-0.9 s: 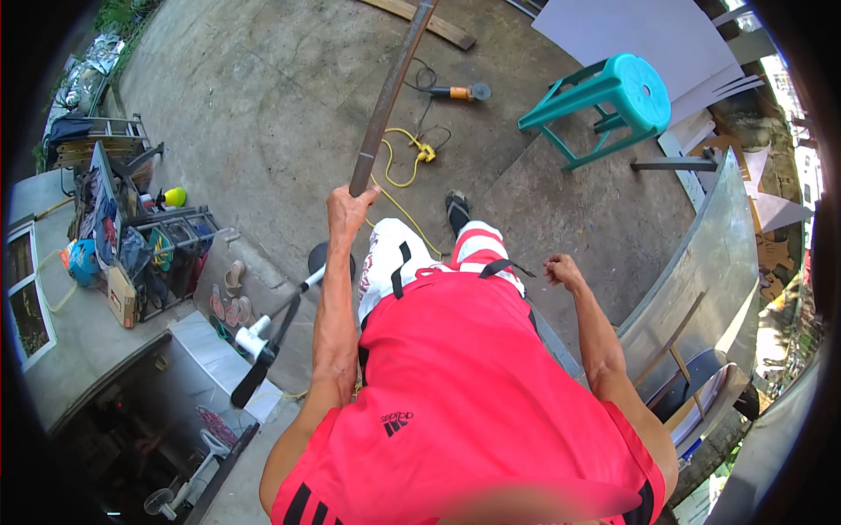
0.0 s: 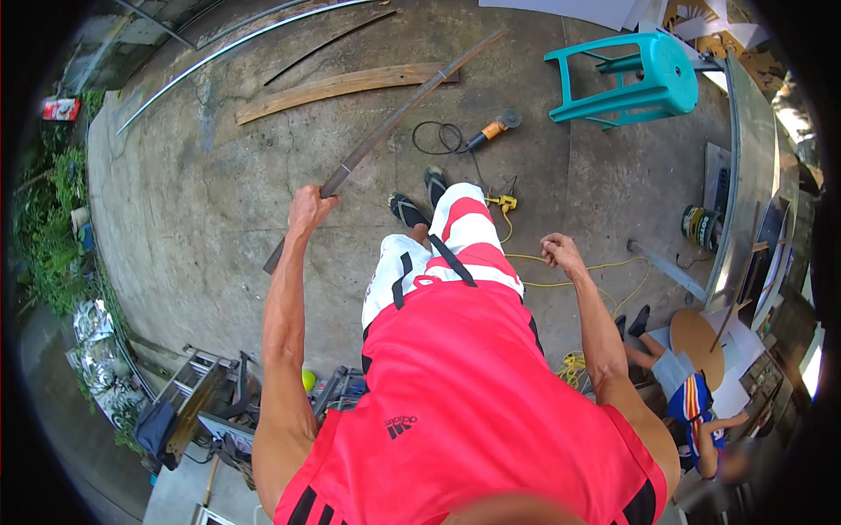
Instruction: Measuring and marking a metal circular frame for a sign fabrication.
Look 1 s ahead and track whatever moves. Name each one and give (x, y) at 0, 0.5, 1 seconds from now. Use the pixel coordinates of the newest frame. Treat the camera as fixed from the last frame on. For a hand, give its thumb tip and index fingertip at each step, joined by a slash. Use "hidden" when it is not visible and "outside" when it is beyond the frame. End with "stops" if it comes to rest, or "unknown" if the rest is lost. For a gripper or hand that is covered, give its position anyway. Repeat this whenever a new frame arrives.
long rusty metal bar: (372, 140) (366, 103) (394, 80)
left hand: (337, 198)/(324, 198) (327, 126)/(316, 123) (356, 89)/(347, 85)
right hand: (545, 241)/(541, 240) (510, 191)/(506, 194) (501, 153)/(503, 157)

